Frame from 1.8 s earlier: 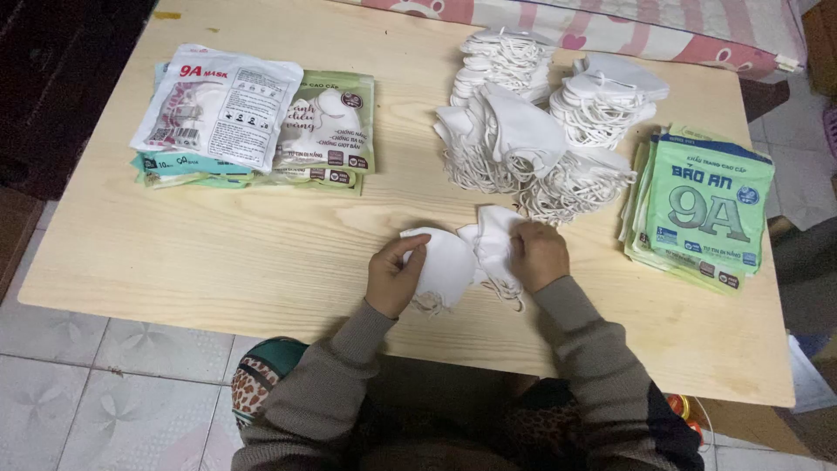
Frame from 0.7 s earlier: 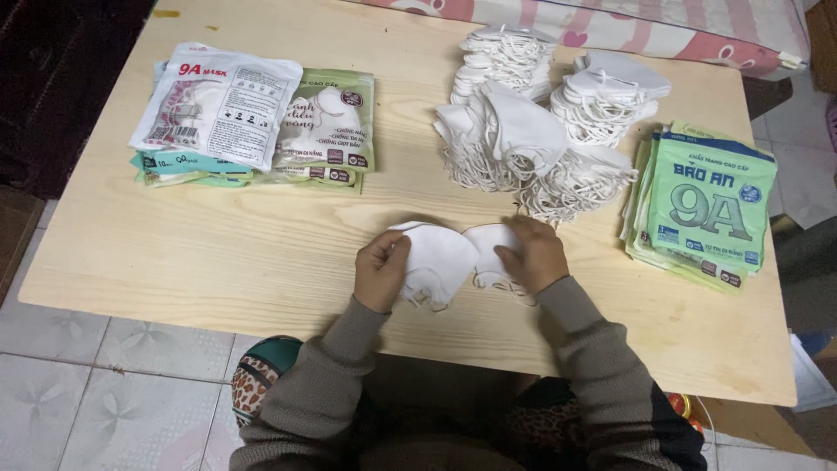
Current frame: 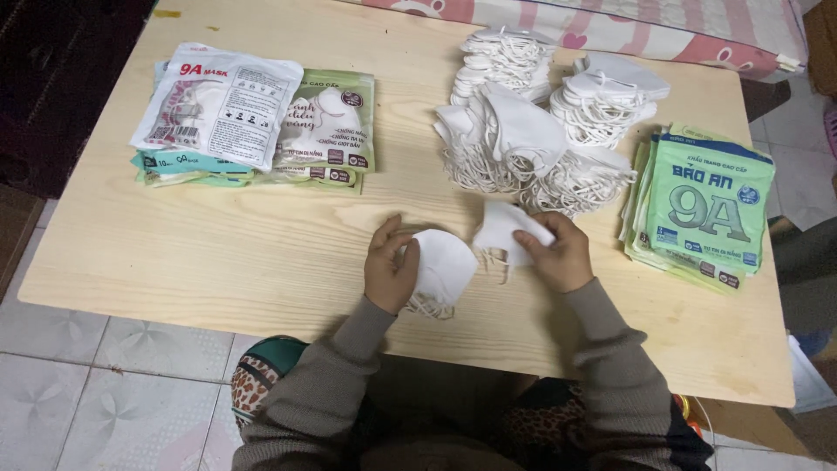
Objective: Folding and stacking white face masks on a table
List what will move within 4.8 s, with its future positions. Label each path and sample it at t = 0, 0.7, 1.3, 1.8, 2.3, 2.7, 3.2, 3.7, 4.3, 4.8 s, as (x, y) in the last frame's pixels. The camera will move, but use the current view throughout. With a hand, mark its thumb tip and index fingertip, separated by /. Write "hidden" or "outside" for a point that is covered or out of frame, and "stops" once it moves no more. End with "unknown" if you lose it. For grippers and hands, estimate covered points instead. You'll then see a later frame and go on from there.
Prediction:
stack of white face masks: (439, 271) (450, 274) (452, 275) (454, 276) (452, 278) (452, 277) (451, 276) (408, 246) (440, 272) (442, 275)
white face mask: (507, 233) (464, 267) (460, 268) (467, 270) (454, 274) (455, 273) (454, 272) (409, 240) (442, 269) (443, 271)
white face mask: hidden hidden hidden hidden hidden hidden (521, 132) (487, 261) (491, 262) (514, 238)
left hand: (412, 242)/(414, 237) (421, 245)/(429, 243) (425, 245)/(437, 244) (420, 243)/(431, 240) (430, 248)/(439, 242) (425, 248)/(433, 243) (422, 250)/(430, 245) (365, 220)/(371, 211) (408, 244)/(413, 239) (410, 253)/(424, 243)
right hand: (513, 234)/(527, 222) (485, 246)/(485, 236) (478, 247)/(478, 242) (483, 249)/(481, 244) (480, 245)/(482, 231) (535, 168)/(541, 124) (548, 155)/(545, 128) (502, 294)/(499, 259) (495, 261)/(496, 227) (545, 227)/(550, 221)

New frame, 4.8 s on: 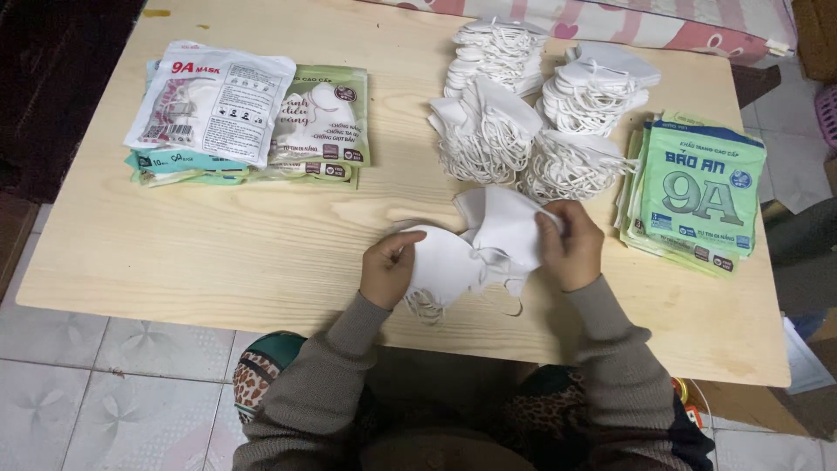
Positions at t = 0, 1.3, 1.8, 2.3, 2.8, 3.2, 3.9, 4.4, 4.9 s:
white face mask: (510, 229) (441, 265) (440, 265) hidden hidden hidden hidden hidden hidden
white face mask: hidden (492, 258) (509, 257) (459, 273) (446, 270) (446, 270) hidden hidden hidden
white face mask: (471, 205) (471, 205) (471, 205) (471, 205) (484, 218) (486, 222) (476, 257) (459, 271) (466, 271)
left hand: (407, 247)/(421, 237) (415, 236)/(423, 230) (418, 238)/(428, 230) (427, 248)/(439, 245) (413, 244)/(425, 247) (411, 248)/(419, 244) (405, 244)/(415, 239) (421, 241)/(430, 230) (415, 246)/(422, 237)
right hand: (541, 217)/(546, 212) (501, 242)/(501, 231) (529, 231)/(531, 225) (483, 240)/(482, 237) (498, 231)/(507, 196) (511, 225)/(515, 210) (509, 236)/(504, 229) (489, 236)/(490, 229) (505, 232)/(526, 194)

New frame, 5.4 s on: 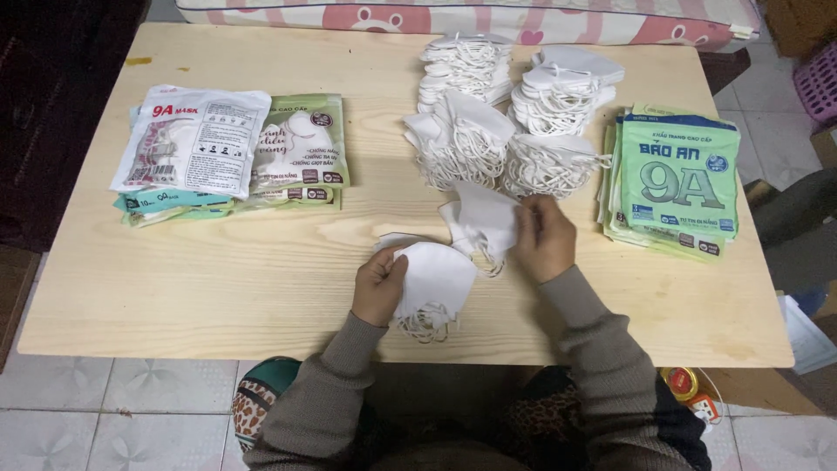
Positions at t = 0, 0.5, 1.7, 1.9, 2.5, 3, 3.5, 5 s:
white face mask: (487, 220) (440, 273) (439, 278) (439, 278) (437, 279) hidden hidden hidden
white face mask: hidden (477, 217) (473, 228) (480, 228) (485, 229) (443, 280) (441, 280) hidden
white face mask: hidden hidden hidden hidden hidden (494, 222) (488, 233) (447, 279)
right hand: (520, 208)/(521, 207) (470, 249)/(470, 245) (499, 220)/(502, 206) (504, 217)/(507, 203) (519, 213)/(525, 209) (466, 251)/(467, 246) (503, 243)/(516, 218) (464, 260)/(467, 253)

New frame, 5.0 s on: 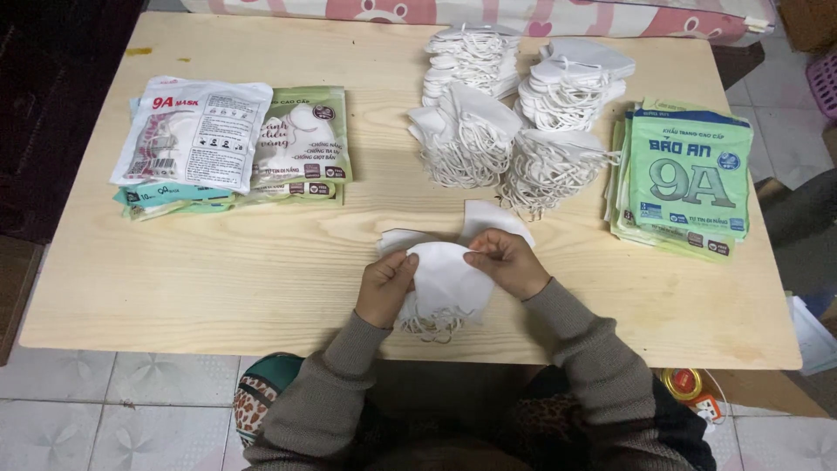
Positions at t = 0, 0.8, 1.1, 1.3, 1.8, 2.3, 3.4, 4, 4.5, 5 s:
stack of white face masks: (442, 288) (443, 286) (441, 285) (436, 289) (442, 287) (443, 293) (466, 212) stops
white face mask: (449, 276) (447, 276) (447, 276) (432, 278) hidden hidden hidden hidden hidden hidden
white face mask: (494, 218) (489, 231) (500, 204) (481, 235) (443, 275) (405, 250) (430, 272) (427, 270) hidden hidden
white face mask: hidden hidden hidden hidden hidden hidden (483, 219) (480, 254) (443, 276) (442, 275)
left hand: (408, 258)/(417, 256) (407, 256)/(417, 256) (408, 255)/(418, 256) (404, 254)/(415, 256) (414, 253)/(417, 238) (370, 241)/(377, 231) (396, 247)/(409, 247) (400, 250)/(410, 245) stops
right hand: (466, 258)/(470, 250) (507, 237)/(516, 210) (523, 208)/(530, 201) (507, 230)/(512, 220) (463, 266)/(465, 260) (454, 254)/(465, 228) (506, 225)/(510, 206) (490, 237)/(493, 227) (452, 255)/(456, 248) (498, 230)/(509, 199)

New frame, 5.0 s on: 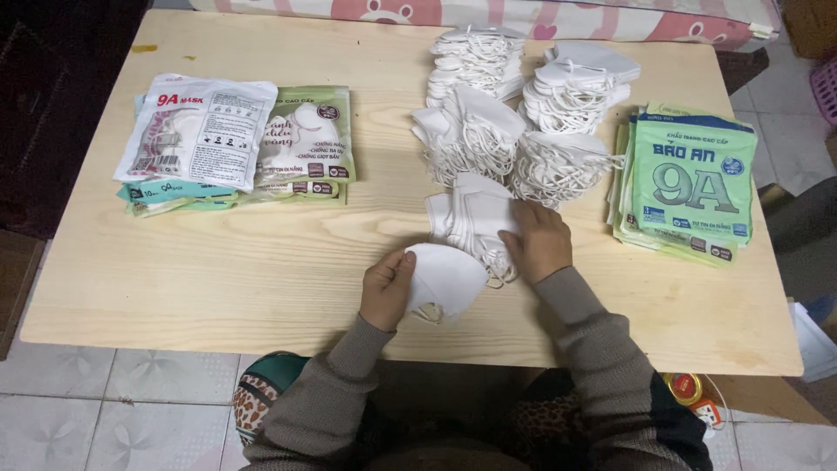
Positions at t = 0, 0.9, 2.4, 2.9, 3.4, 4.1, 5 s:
white face mask: (445, 277) (426, 274) hidden hidden hidden hidden hidden
white face mask: (484, 216) (475, 250) (439, 276) hidden hidden hidden hidden
white face mask: hidden hidden (485, 219) (457, 271) (442, 274) (441, 273) hidden
white face mask: hidden hidden hidden (488, 205) (488, 205) (485, 215) (446, 275)
right hand: (502, 233)/(514, 202) (482, 233)/(486, 222) (510, 221)/(514, 212) (480, 248)/(479, 240) (475, 237)/(480, 232) (507, 222)/(516, 202) (461, 253)/(464, 249)

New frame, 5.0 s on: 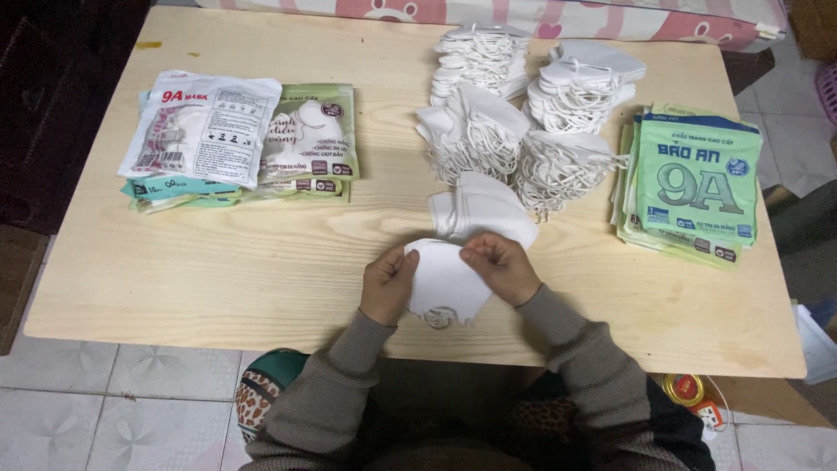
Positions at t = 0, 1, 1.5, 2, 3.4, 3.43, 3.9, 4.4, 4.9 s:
white face mask: (449, 276) (447, 277) (428, 273) hidden hidden hidden hidden hidden hidden
white face mask: (493, 208) (487, 222) (480, 249) (447, 276) (429, 279) (426, 278) hidden hidden hidden
white face mask: hidden hidden hidden (487, 203) (481, 252) (475, 259) (452, 275) stops
right hand: (463, 254)/(466, 250) (508, 223)/(512, 208) (497, 233)/(501, 221) (472, 244)/(475, 234) (484, 254)/(490, 226) (479, 259)/(483, 231) (456, 276)/(461, 259) (482, 233)/(497, 209) (482, 235)/(507, 204)

